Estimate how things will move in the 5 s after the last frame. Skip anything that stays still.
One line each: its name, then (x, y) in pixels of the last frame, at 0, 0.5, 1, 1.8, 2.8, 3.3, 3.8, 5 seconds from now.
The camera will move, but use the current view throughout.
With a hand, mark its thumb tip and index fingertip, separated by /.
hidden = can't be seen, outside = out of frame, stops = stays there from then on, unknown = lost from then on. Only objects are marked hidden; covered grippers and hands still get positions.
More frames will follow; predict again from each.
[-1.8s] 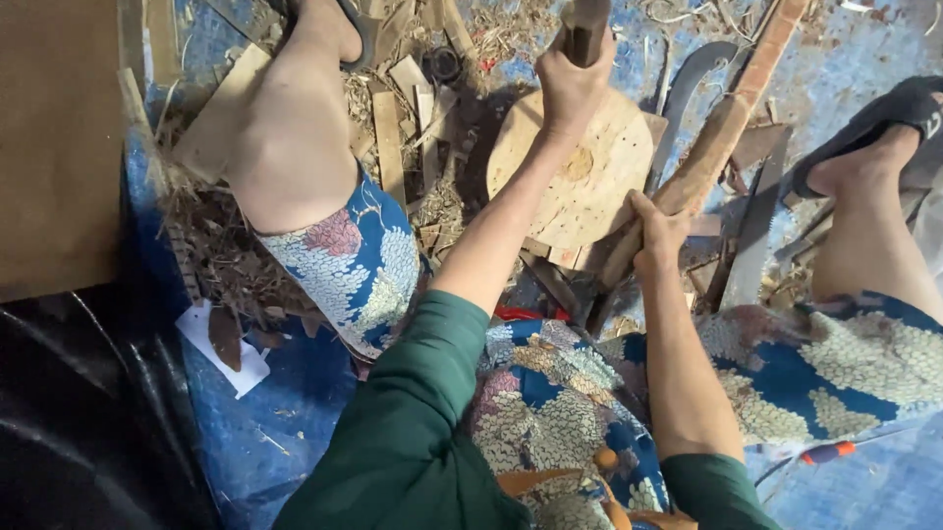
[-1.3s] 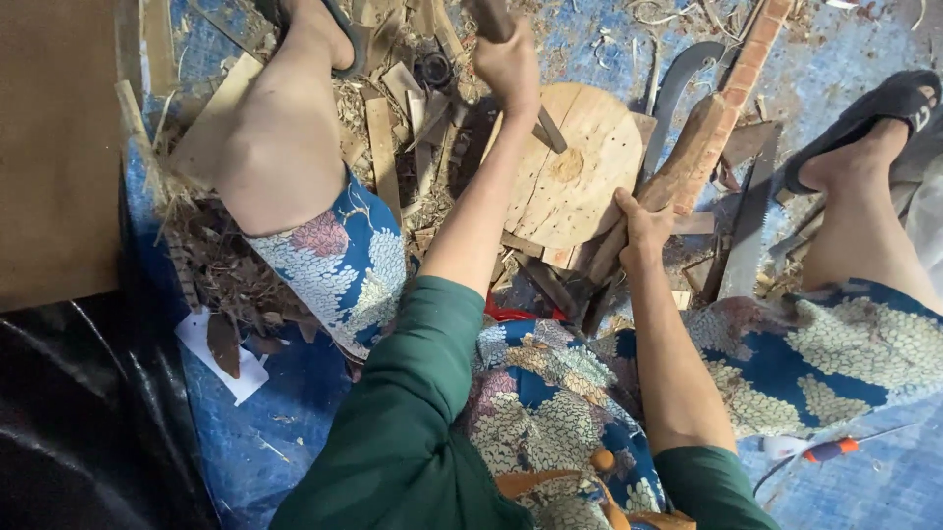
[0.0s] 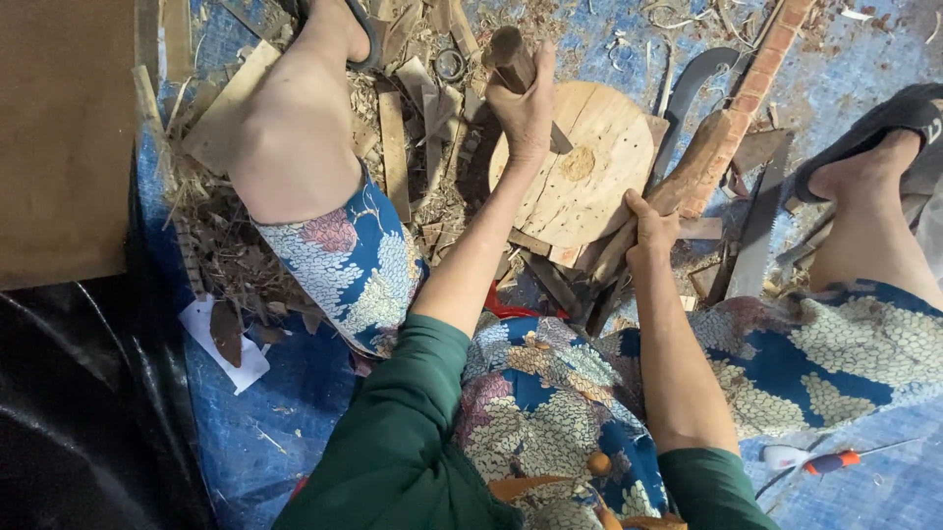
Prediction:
wooden club mallet: (675, 191) (673, 192) (672, 192) (672, 192) (657, 202) (656, 201) (656, 201) outside
wooden-handled chisel: (528, 88) (529, 90) (532, 87) (562, 110) (523, 102) (533, 84) (541, 84) (552, 80)
left hand: (549, 50)/(544, 61) (551, 51)/(549, 70) (557, 53)/(552, 79) (606, 89)/(594, 105) (551, 69)/(548, 88) (562, 55)/(557, 80) (570, 55)/(563, 59) (580, 62)/(566, 51)
right hand: (634, 194)/(652, 200) (634, 194)/(651, 200) (633, 194)/(651, 201) (634, 194)/(649, 200) (608, 211)/(637, 220) (610, 212)/(636, 218) (608, 212)/(636, 217) (665, 19)/(681, 7)

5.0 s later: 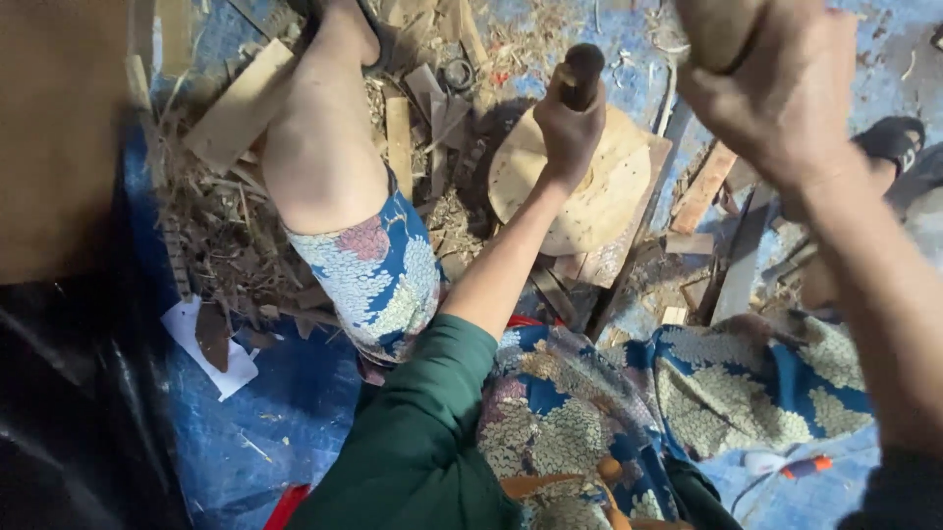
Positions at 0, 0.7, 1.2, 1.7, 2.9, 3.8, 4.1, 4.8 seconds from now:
wooden club mallet: (722, 29) (679, 69) (711, 194) (662, 220) stops
wooden-handled chisel: (578, 97) (588, 97) (563, 77) (505, 114) (561, 99) (593, 101) (608, 103) (607, 103)
left hand: (606, 82)/(594, 70) (617, 83)/(604, 68) (583, 60)/(580, 73) (497, 72)/(493, 73) (591, 70)/(585, 80) (636, 85)/(615, 110) (656, 97)/(638, 109) (653, 91)/(639, 105)
right hand: (704, 48)/(722, 38) (685, 110)/(687, 114) (652, 224)/(680, 208) (623, 234)/(628, 238) stops

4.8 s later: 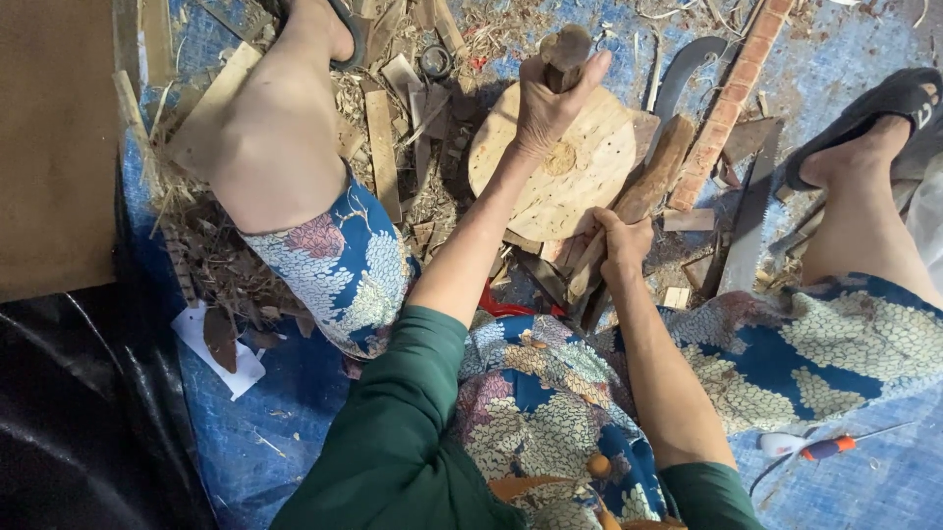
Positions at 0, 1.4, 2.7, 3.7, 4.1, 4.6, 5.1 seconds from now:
wooden club mallet: (644, 196) (751, 57) (625, 54) (657, 174) (686, 137) (650, 70) (631, 90)
wooden-handled chisel: (561, 79) (569, 84) (579, 90) (542, 48) (580, 97) stops
left hand: (605, 62)/(595, 78) (606, 70)/(598, 65) (607, 90)/(602, 80) (576, 9)/(569, 25) (613, 89)/(609, 76) (609, 97)/(601, 81) (614, 97)/(601, 104)
right hand: (602, 210)/(621, 215) (712, 87)/(756, 48) (700, 100)/(707, 100) (606, 197)/(633, 188) (640, 187)/(676, 158) (722, 107)/(759, 102) (694, 156)/(721, 128)

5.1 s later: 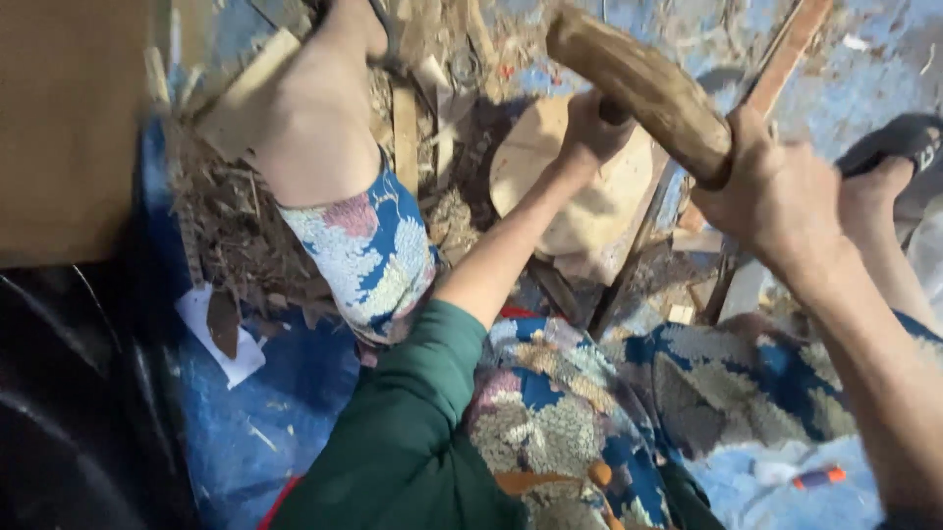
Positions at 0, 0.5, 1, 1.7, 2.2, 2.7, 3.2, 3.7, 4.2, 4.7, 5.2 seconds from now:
wooden club mallet: (660, 100) (819, 79) (697, 187) (662, 197) (659, 193) (660, 193) (660, 193) (659, 193) (688, 149) (646, 65) (767, 64)
wooden-handled chisel: (610, 112) (613, 118) (593, 94) (538, 85) (539, 92) (538, 92) (537, 91) (537, 92) (570, 94) (576, 106) (586, 108)
left hand: (639, 108)/(626, 114) (638, 123)/(630, 111) (625, 87)/(619, 83) (554, 48)/(558, 65) (561, 60)/(562, 78) (559, 59)/(560, 80) (558, 58)/(558, 82) (559, 61)/(560, 79) (601, 76)/(592, 83) (604, 95)/(593, 80) (614, 101)/(601, 88)
right hand: (715, 166)/(743, 140) (751, 134)/(827, 60) (631, 214)/(677, 217) (614, 211)/(649, 220) (611, 210)/(645, 220) (611, 212)/(643, 221) (610, 212)/(643, 220) (611, 212)/(642, 222) (654, 201)/(687, 187) (708, 136)/(727, 100) (716, 87)/(786, 14)

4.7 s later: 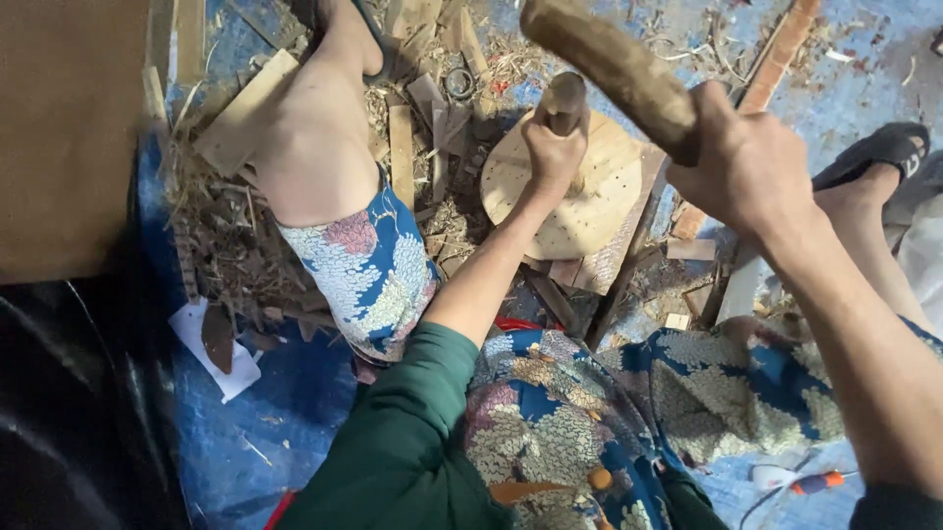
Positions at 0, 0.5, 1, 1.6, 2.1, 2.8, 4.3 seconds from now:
wooden club mallet: (631, 81) (744, 82) (613, 94) (661, 196) (662, 205) (652, 205) (605, 55)
wooden-handled chisel: (564, 121) (574, 122) (574, 128) (547, 84) (503, 107) (523, 99) (561, 103)
left hand: (591, 110)/(581, 95) (601, 115)/(588, 103) (603, 125)/(595, 105) (570, 68)/(563, 81) (506, 74)/(505, 77) (540, 68)/(540, 81) (590, 94)/(584, 84)
right hand: (693, 149)/(710, 114) (697, 103)/(760, 34) (658, 182)/(679, 151) (612, 223)/(635, 224) (612, 228)/(638, 223) (602, 228)/(626, 226) (690, 103)/(708, 79)

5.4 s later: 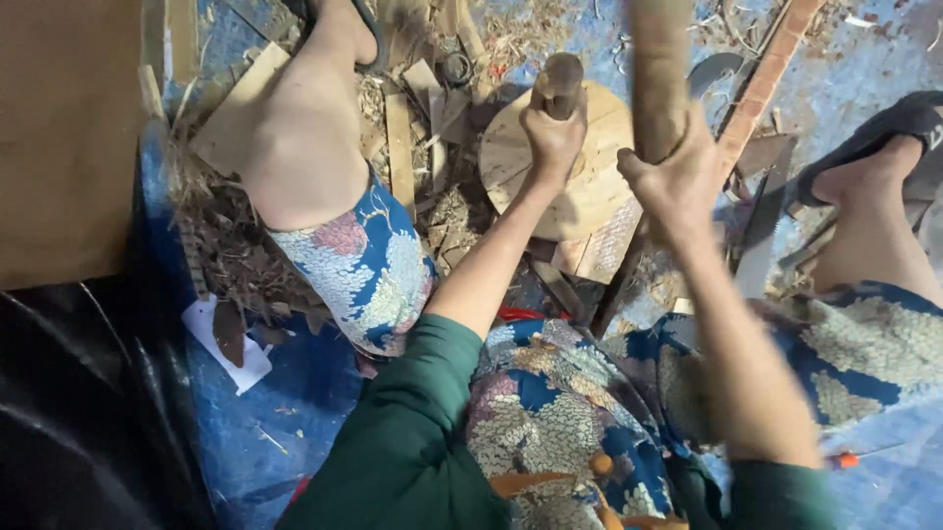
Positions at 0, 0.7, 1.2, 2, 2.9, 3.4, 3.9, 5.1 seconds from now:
wooden club mallet: (660, 88) (668, 184) (666, 188) (676, 191) (689, 196) (683, 196) stops
wooden-handled chisel: (560, 103) (525, 87) (486, 124) (503, 107) stops
left hand: (585, 93)/(571, 76) (538, 62)/(530, 67) (473, 82)/(470, 84) (508, 62)/(513, 86) (498, 66)/(504, 82) (509, 69)/(516, 88) (506, 71)/(513, 89) (503, 67)/(510, 82)
right hand: (624, 159)/(667, 122) (615, 216)/(645, 211) (614, 215)/(641, 217) (623, 206)/(649, 214) (637, 200)/(658, 206) (632, 202)/(655, 206) (629, 202)/(648, 207) (629, 200)/(648, 205)

